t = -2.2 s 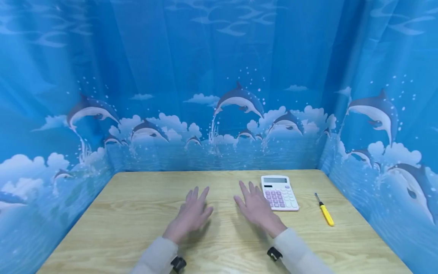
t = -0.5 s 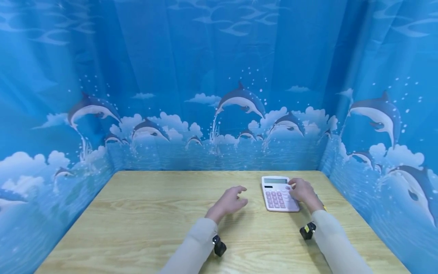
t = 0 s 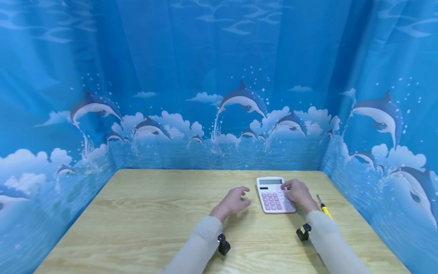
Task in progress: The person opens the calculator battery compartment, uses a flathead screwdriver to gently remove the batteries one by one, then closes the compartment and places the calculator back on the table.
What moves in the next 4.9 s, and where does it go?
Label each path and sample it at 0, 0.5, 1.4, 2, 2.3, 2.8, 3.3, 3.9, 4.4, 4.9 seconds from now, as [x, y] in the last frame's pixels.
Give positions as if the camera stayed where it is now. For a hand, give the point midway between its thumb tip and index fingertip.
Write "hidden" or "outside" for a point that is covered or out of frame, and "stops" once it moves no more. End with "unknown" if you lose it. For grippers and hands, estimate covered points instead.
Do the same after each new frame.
white and pink calculator: [275, 196] [263, 197] [250, 201] [244, 205] stops
left hand: [250, 196] [246, 196] [236, 201] [231, 204] [230, 207] [230, 207] [229, 206] stops
right hand: [284, 192] [272, 194] [260, 199] [254, 202] [254, 203] [253, 204] stops

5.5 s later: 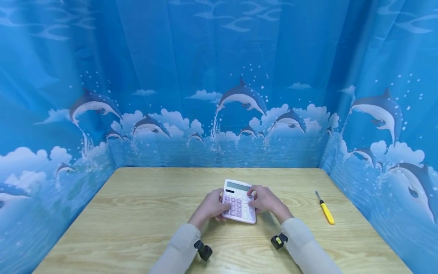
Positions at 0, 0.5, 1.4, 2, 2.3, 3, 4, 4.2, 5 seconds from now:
white and pink calculator: [240, 202] [238, 201] [237, 200] [237, 199] [236, 199] [236, 198] [235, 196] stops
right hand: [248, 201] [246, 202] [245, 203] [244, 203] [244, 202] [243, 202] [240, 202] stops

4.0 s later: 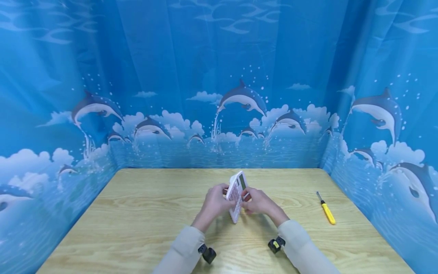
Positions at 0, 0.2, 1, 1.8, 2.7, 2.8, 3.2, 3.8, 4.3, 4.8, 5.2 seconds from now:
white and pink calculator: [236, 196] [235, 196] [233, 196] [233, 196] [236, 190] [236, 190] [238, 192] [242, 196] [245, 200] [244, 205] [240, 208]
left hand: [233, 196] [232, 197] [229, 197] [228, 196] [234, 196] [234, 197] [233, 201] [239, 204] [243, 208] [246, 209] [234, 200]
right hand: [241, 203] [240, 202] [239, 201] [242, 193] [241, 181] [241, 181] [242, 182] [248, 182] [249, 185] [250, 189] [250, 191]

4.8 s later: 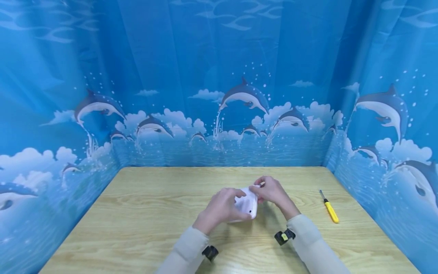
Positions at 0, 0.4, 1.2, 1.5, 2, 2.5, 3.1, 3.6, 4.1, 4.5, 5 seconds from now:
white and pink calculator: [246, 204] [242, 206] [238, 207] [236, 207] [234, 207] [232, 209] [231, 209] [231, 210] [229, 211] [229, 213] [229, 216]
small white battery cover: hidden [240, 195] [236, 195] [235, 195] [233, 195] [231, 197] [231, 197] [231, 197] [229, 198] [228, 200] [228, 202]
left hand: [248, 208] [236, 199] [222, 197] [220, 196] [219, 197] [218, 197] [218, 199] [218, 200] [216, 203] [215, 204] [214, 206]
right hand: [252, 187] [252, 189] [248, 193] [246, 194] [244, 195] [242, 196] [242, 197] [241, 197] [238, 198] [237, 201] [237, 204]

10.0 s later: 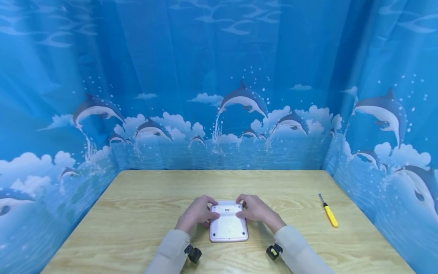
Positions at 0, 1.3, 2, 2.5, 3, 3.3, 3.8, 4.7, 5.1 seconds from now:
right hand: [235, 210] [225, 207] stops

